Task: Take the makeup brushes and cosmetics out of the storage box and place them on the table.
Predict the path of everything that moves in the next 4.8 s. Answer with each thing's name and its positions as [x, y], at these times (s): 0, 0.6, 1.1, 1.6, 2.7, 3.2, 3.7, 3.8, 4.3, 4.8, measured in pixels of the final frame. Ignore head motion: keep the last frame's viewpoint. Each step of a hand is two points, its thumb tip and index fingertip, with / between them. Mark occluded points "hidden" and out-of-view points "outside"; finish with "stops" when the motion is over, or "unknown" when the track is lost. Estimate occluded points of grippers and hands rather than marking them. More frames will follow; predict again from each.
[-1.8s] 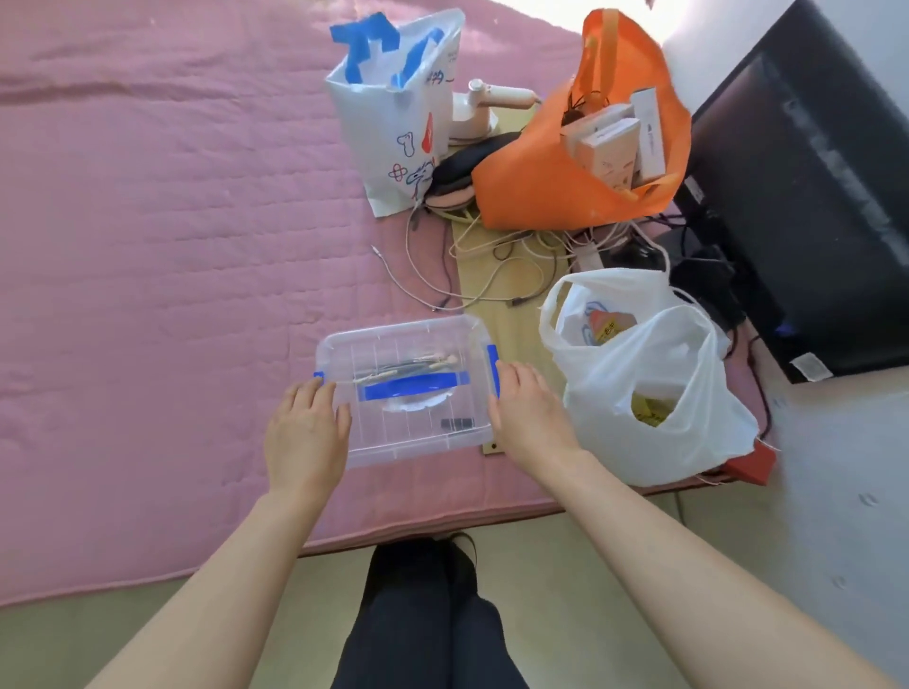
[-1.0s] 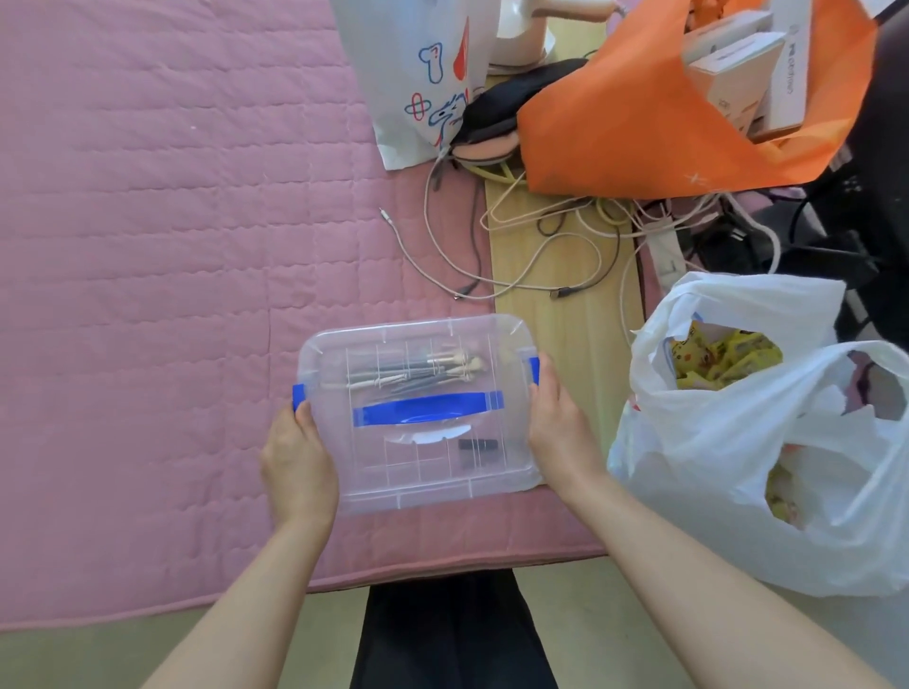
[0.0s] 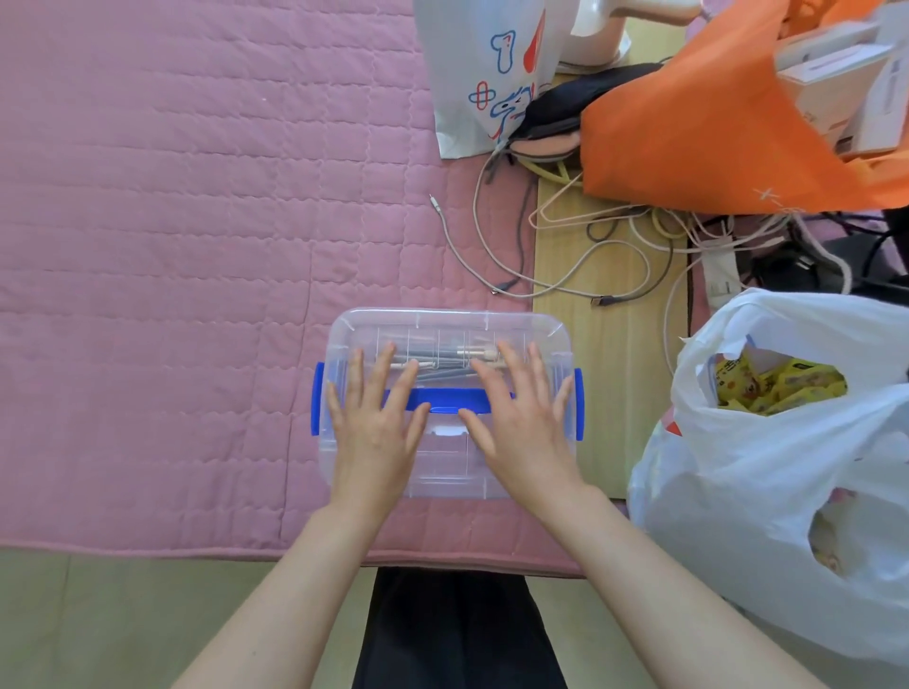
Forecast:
clear plastic lid with blue handle: [447, 401] [452, 385] [457, 239] [450, 241] [444, 255] stops
left hand: [424, 406]/[415, 367] [422, 394]/[427, 371] [432, 245]/[430, 234] [426, 250]/[422, 238] [416, 254]/[423, 233] [408, 295]/[418, 282] [421, 403]/[424, 400] [420, 402]/[424, 392] [403, 416]/[414, 396] [401, 375]/[414, 361]
right hand: [464, 415]/[476, 368] [472, 409]/[480, 380] [475, 253]/[483, 229] [466, 247]/[468, 227] [471, 254]/[464, 241] [493, 303]/[482, 277] [497, 426]/[482, 406] [498, 426]/[484, 405] [487, 443]/[494, 419] [493, 438]/[490, 424]

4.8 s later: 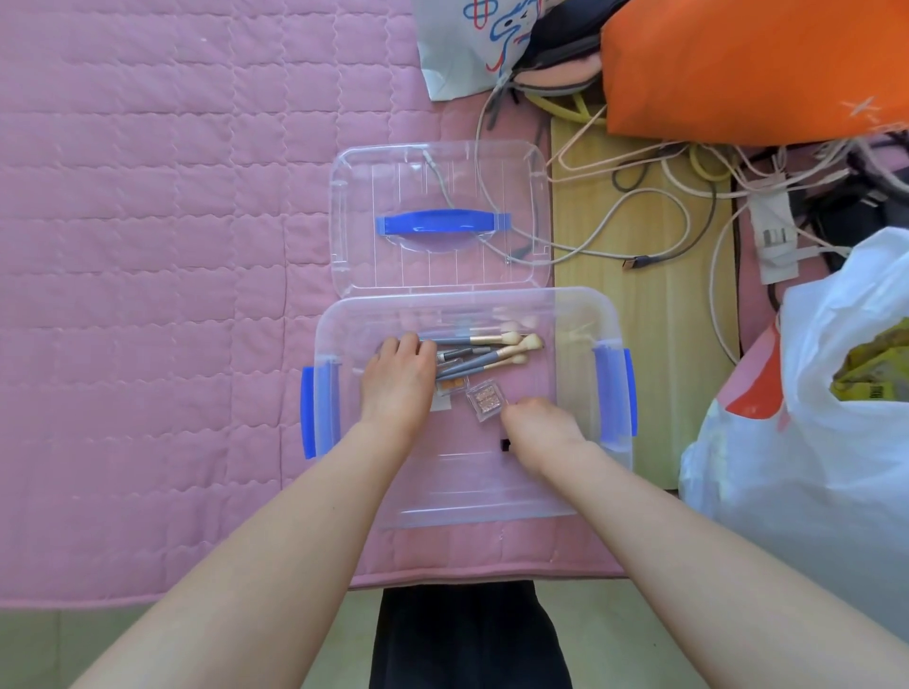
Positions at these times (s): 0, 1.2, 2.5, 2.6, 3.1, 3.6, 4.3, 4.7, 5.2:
pair of gray and white makeup pencils: [442, 355] [438, 349] [424, 360] [425, 364] [419, 377] [383, 575] hidden hidden hidden
black lipstick tube: [507, 445] hidden [444, 398] [452, 399] [509, 416] [638, 540] hidden hidden hidden
orange eyeshadow in clear square case: [450, 384] [450, 384] hidden hidden [484, 429] [549, 539] hidden hidden hidden
pink eyeshadow in clear square case: [486, 399] [465, 396] hidden hidden hidden hidden hidden hidden hidden
left hand: [406, 370]/[420, 352] [402, 372]/[414, 356] [410, 386]/[412, 383] [409, 390]/[410, 385] [392, 396]/[395, 397] [407, 589]/[434, 604] unknown
right hand: [520, 435]/[514, 417] [466, 392]/[497, 368] [428, 404]/[453, 388] [433, 407]/[459, 391] [478, 418]/[506, 421] [554, 551]/[592, 533] unknown

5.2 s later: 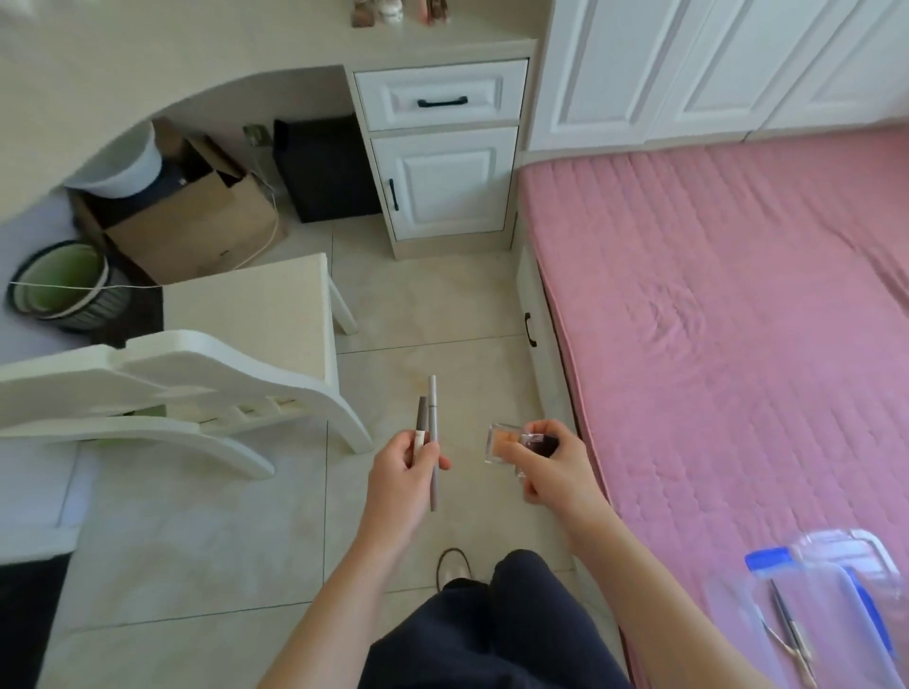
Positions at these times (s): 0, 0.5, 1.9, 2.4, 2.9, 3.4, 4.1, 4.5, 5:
pair of gray and white makeup pencils: [428, 438] [432, 284] [418, 21] [441, 2] outside stops
black lipstick tube: [545, 445] [520, 290] [480, 8] outside [488, 0] [484, 1] [479, 7] stops
orange eyeshadow in clear square case: [503, 443] [485, 287] outside outside outside outside stops
pink eyeshadow in clear square case: hidden hidden [467, 15] outside hidden hidden hidden [480, 6] [475, 7]
left hand: [434, 440]/[445, 453] [435, 283]/[446, 289] [419, 6]/[424, 16] outside outside [451, 1]/[450, 7] [452, 2]/[450, 7] [450, 1]/outside outside
right hand: [501, 443]/[516, 437] [484, 291]/[494, 285] outside/[461, 10] outside outside/[481, 1] stops

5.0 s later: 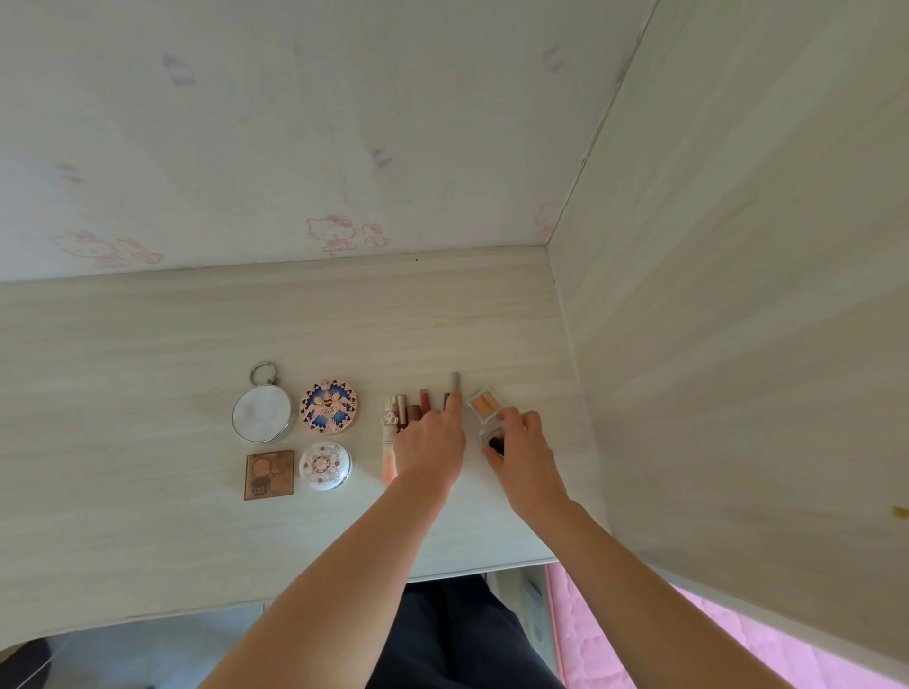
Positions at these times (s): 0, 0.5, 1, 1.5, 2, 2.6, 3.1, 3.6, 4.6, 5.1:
pair of gray and white makeup pencils: [454, 395] [445, 416] [444, 434] [438, 435] [438, 435] [438, 435] hidden hidden hidden hidden
black lipstick tube: [496, 445] [469, 430] [458, 435] [456, 438] [456, 438] [456, 438] hidden hidden hidden hidden
left hand: [447, 421]/[453, 377] [440, 422]/[440, 404] [437, 470]/[435, 435] [425, 470]/[438, 440] [508, 605]/[536, 573] outside outside outside unknown
right hand: [488, 441]/[500, 417] [474, 432]/[471, 406] [461, 444]/[470, 427] [491, 491]/[497, 462] [536, 670]/[575, 639] outside outside outside unknown

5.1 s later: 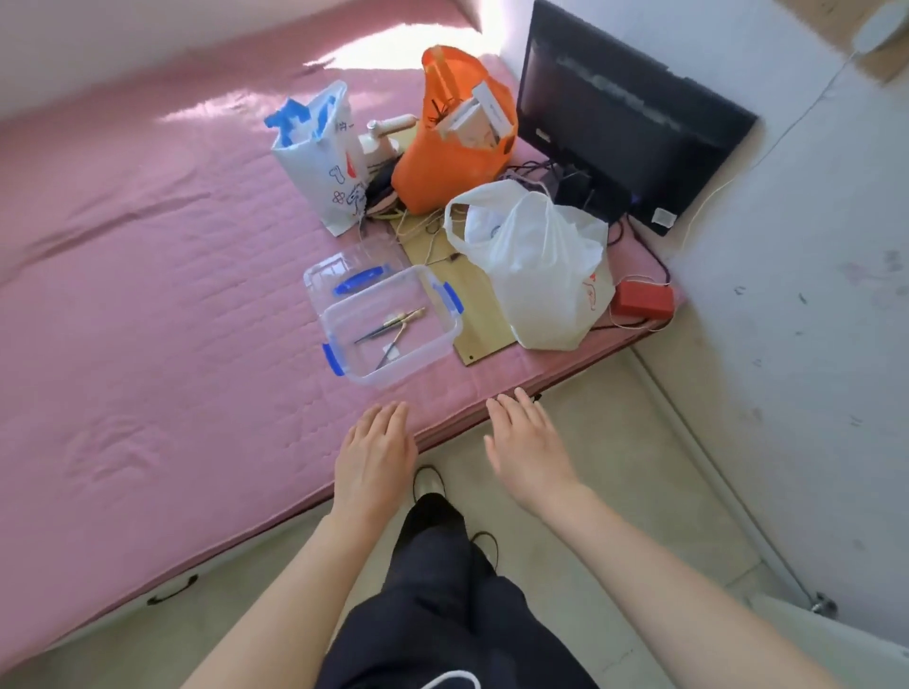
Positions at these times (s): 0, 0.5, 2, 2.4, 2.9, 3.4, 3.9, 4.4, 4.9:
pair of gray-handled makeup brushes: [386, 327] [386, 327] [390, 331] [395, 338] [392, 330] [388, 339] [384, 337] [381, 335] [357, 318]
bunch of gray-handled makeup brushes: [396, 337] [396, 337] [403, 326] [415, 329] [420, 328] [418, 323] [413, 321] [413, 324] [404, 297]
left hand: [404, 443]/[399, 414] [352, 360]/[354, 342] [377, 355]/[381, 346] [383, 347]/[382, 345] [388, 335]/[386, 336] [381, 344]/[380, 345] [386, 342]/[383, 347] [383, 339]/[386, 343] [363, 318]/[367, 317]
right hand: [489, 434]/[494, 396] [424, 340]/[427, 319] [406, 331]/[412, 338] [418, 315]/[422, 327] [421, 323]/[430, 329] [413, 316]/[424, 325] [415, 323]/[423, 327] [410, 320]/[414, 325] [401, 303]/[398, 306]

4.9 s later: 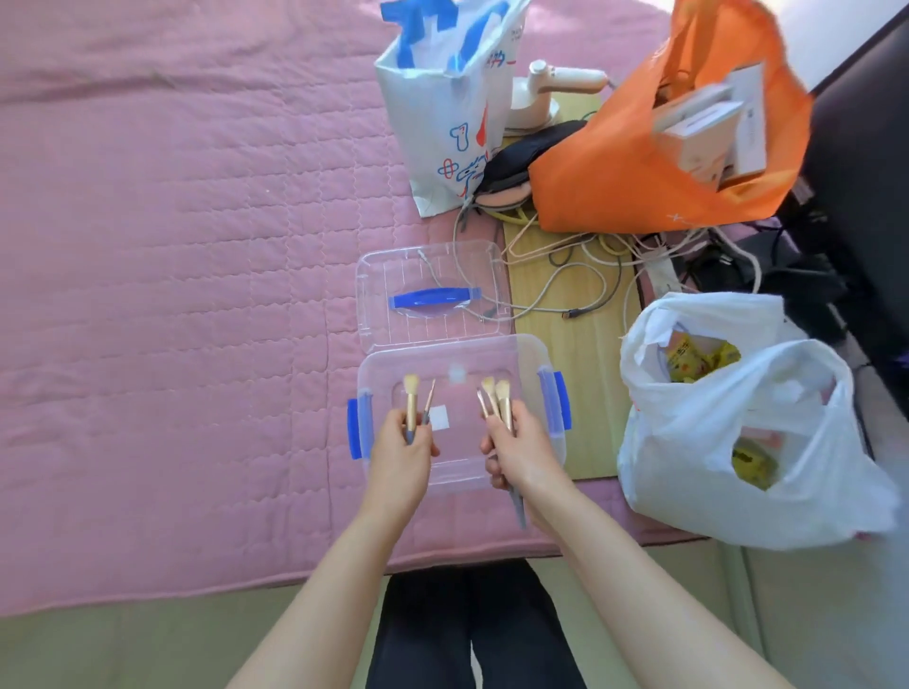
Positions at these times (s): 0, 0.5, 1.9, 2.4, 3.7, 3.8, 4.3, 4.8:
pair of gray-handled makeup brushes: [415, 423] [404, 551] hidden hidden hidden hidden hidden outside
bunch of gray-handled makeup brushes: [504, 426] [519, 513] outside outside hidden hidden hidden outside
left hand: [424, 425]/[431, 426] [416, 556]/[431, 543] unknown
right hand: [494, 423]/[486, 424] [510, 522]/[487, 524] outside outside unknown

